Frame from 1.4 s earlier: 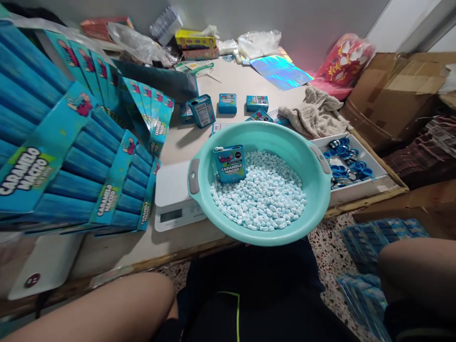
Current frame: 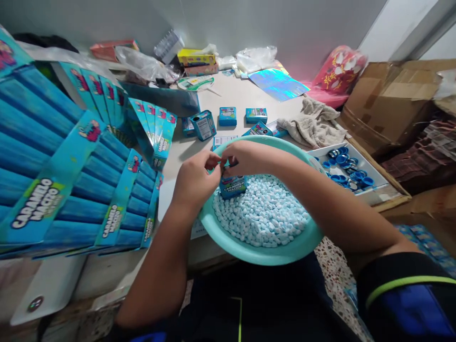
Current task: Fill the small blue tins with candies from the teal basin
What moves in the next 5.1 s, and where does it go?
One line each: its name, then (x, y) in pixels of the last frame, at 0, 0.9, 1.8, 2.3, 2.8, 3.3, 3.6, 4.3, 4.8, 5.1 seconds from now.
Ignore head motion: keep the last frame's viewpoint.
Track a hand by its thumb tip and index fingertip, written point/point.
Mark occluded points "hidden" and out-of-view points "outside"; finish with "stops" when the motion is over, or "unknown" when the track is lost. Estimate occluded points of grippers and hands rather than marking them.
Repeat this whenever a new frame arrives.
small blue candy tin: (232, 180) (235, 178) (233, 174) (230, 172) (232, 173) (233, 171) (232, 170) (238, 171) stops
handful of pale blue candies: hidden hidden hidden hidden hidden hidden (246, 181) (238, 147) (238, 150) (237, 153)
left hand: (219, 166)/(222, 160) (232, 174)/(232, 165) (229, 176)/(227, 174) (225, 173)/(224, 168) (227, 172)/(223, 169) (228, 174)/(225, 170) (229, 176)/(229, 169) (233, 179)/(230, 167) (232, 180)/(232, 167) (234, 180)/(236, 164)
right hand: (226, 173)/(223, 167) (239, 164)/(236, 163) (252, 169)/(249, 168) (253, 205)/(248, 191) (241, 203)/(247, 186) (256, 233)/(251, 210) (244, 200)/(247, 197) (220, 126)/(226, 135) (219, 127)/(228, 143) (225, 121)/(235, 143)

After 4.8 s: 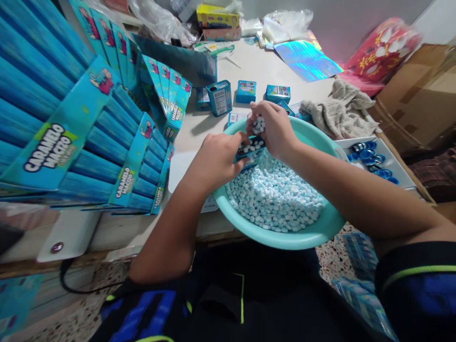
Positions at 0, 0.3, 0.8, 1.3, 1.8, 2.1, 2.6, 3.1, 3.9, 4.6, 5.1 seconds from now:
small blue candy tin: (250, 152) (250, 154) (251, 155) (249, 153) (249, 156) (250, 154) (250, 155) (249, 156) (174, 126) (184, 157) (184, 157)
handful of pale blue candies: (258, 125) (257, 129) (259, 131) (257, 137) hidden hidden hidden hidden hidden hidden hidden
left hand: (246, 159)/(247, 145) (248, 159)/(252, 143) (246, 158)/(245, 147) (244, 154)/(244, 141) (247, 155)/(248, 152) (246, 153)/(253, 148) (243, 155)/(258, 144) (246, 155)/(253, 141) (176, 131)/(158, 130) (148, 150)/(147, 153) (148, 153)/(143, 152)
right hand: (242, 94)/(248, 117) (250, 87)/(255, 117) (238, 100)/(249, 119) (242, 124)/(253, 128) (252, 143)/(255, 140) (252, 136)/(261, 132) (254, 135)/(261, 134) (255, 139)/(253, 143) unknown

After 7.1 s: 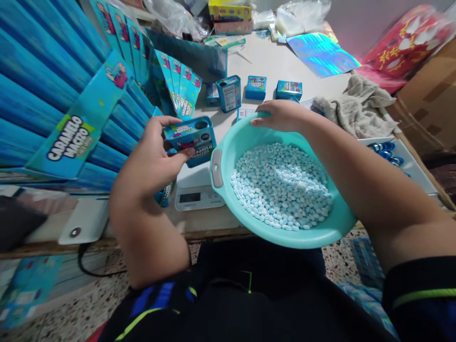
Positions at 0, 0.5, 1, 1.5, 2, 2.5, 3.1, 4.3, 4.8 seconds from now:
small blue candy tin: hidden (190, 155) (191, 156) (191, 156) (191, 156) (191, 156) (191, 156) (200, 137) (195, 138)

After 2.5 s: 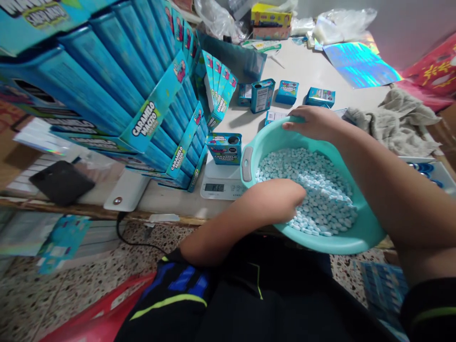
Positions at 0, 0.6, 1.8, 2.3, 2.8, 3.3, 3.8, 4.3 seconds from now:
small blue candy tin: (225, 149) (225, 149) (237, 132) (233, 131) (235, 135) (217, 145) (222, 148) (223, 148)
teal basin of candies: (313, 184) (305, 184) (303, 184) (303, 184) (302, 184) (305, 183) stops
left hand: (291, 209)/(295, 211) (229, 148)/(213, 112) (241, 149)/(258, 142) (239, 149)/(256, 143) (232, 148)/(242, 135) (221, 153)/(213, 131) (215, 147)/(209, 122) (210, 138)/(208, 130)

